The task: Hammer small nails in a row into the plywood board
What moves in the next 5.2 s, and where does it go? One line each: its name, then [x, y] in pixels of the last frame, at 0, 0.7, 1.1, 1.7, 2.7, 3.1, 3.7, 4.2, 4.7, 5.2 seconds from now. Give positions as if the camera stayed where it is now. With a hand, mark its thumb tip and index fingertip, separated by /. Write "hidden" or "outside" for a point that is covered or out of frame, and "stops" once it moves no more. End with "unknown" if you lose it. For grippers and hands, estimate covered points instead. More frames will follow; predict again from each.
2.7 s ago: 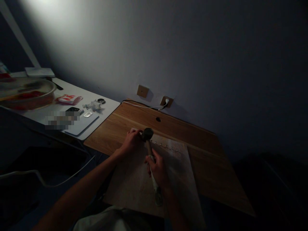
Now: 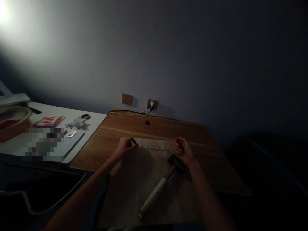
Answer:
bunch of small nails: [153, 148] [153, 148] [153, 148] hidden hidden [153, 144] [154, 154] [153, 158] [153, 161] [153, 161]
right hand: [177, 137]/[175, 143] [164, 141]/[164, 144] [161, 141]/[162, 144] [164, 136]/[162, 141] [165, 138]/[164, 144] [152, 141]/[152, 146] [167, 154]/[164, 152] [181, 192]/[179, 181] [174, 206]/[176, 185] [174, 220]/[174, 189]

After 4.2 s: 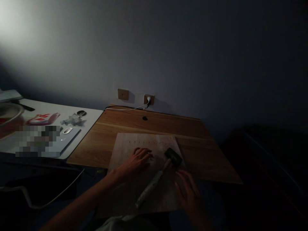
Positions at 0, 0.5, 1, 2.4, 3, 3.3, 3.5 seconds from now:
plywood board: [143, 169] [143, 169] [145, 169] [114, 139] [144, 151] [151, 164] [152, 164]
left hand: [148, 164]/[154, 157] [107, 185]/[116, 175] [110, 183]/[116, 174] [86, 152]/[82, 146] [112, 180]/[118, 168] [115, 190]/[119, 174] [113, 186]/[119, 174]
right hand: [176, 183]/[175, 172] [170, 196]/[171, 177] [169, 208]/[170, 181] [129, 166]/[130, 154] [174, 168]/[173, 164] [185, 185]/[183, 181] [186, 181]/[184, 178]

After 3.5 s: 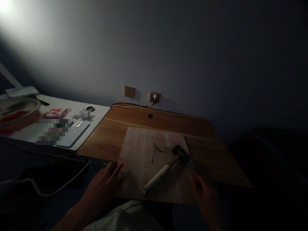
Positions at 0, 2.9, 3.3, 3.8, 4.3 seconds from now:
mallet with black head and white handle: [168, 167] [190, 182] [189, 181] [195, 168] [185, 161]
plywood board: [156, 160] [149, 163] stops
left hand: [119, 178]/[124, 167] [167, 144]/[169, 143] [171, 140]/[174, 140] stops
right hand: [191, 179]/[189, 176] [189, 179]/[183, 177] [188, 178]/[184, 177] [189, 164]/[192, 160] [181, 159]/[183, 153]

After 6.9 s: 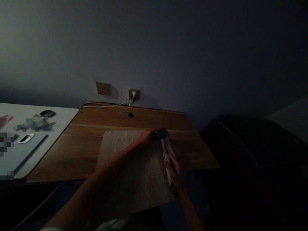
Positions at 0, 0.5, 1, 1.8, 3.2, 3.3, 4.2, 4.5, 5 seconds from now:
mallet with black head and white handle: [166, 157] [171, 156] [171, 157] [169, 156] [173, 165] [173, 165] [173, 165] [173, 165] [165, 155]
left hand: [156, 139]/[158, 133] [155, 140]/[159, 134] [156, 140]/[159, 134] [155, 140]/[159, 133] [141, 145]/[146, 145] [145, 140]/[149, 140] [148, 138]/[152, 138] [149, 138]/[152, 139] [149, 139]/[153, 133]
right hand: [164, 159]/[164, 150] [168, 155]/[167, 161] [165, 150]/[166, 152] [164, 151]/[164, 149] [168, 159]/[168, 158] [169, 159]/[168, 158] [168, 159]/[168, 157] [168, 159]/[168, 157] [160, 150]/[160, 149]

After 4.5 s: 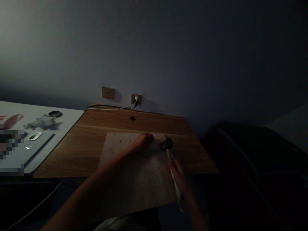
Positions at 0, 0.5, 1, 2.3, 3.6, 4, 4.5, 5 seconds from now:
mallet with black head and white handle: [172, 167] [164, 158] hidden [167, 172] [158, 159] [159, 159] [165, 171] [165, 171]
left hand: [149, 141]/[152, 142] [149, 141]/[154, 136] [150, 141]/[153, 135] [136, 145]/[140, 147] [145, 142]/[148, 136] [143, 143]/[145, 138] [140, 154]/[143, 158] [140, 151]/[140, 154]
right hand: [168, 161]/[168, 160] [160, 152]/[160, 152] unknown

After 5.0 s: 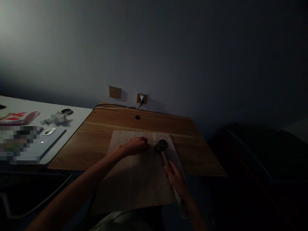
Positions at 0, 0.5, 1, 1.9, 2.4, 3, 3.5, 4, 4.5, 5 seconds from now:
mallet with black head and white handle: [169, 171] [169, 171] [169, 171] [158, 157] [158, 157] [167, 170] [167, 170] [167, 169] [167, 170] [159, 159]
left hand: [144, 149]/[144, 152] [143, 138]/[146, 139] [144, 139]/[146, 140] [146, 141]/[148, 133] [145, 141]/[148, 134] [142, 155]/[146, 155] [137, 138]/[141, 137] stops
right hand: [164, 165]/[165, 161] [165, 165]/[166, 161] [164, 165]/[165, 161] [152, 151]/[151, 153] [152, 153]/[152, 150] [161, 164]/[163, 159] [162, 164]/[163, 160] [162, 165]/[163, 160] [162, 164]/[163, 160] [154, 155]/[154, 157]

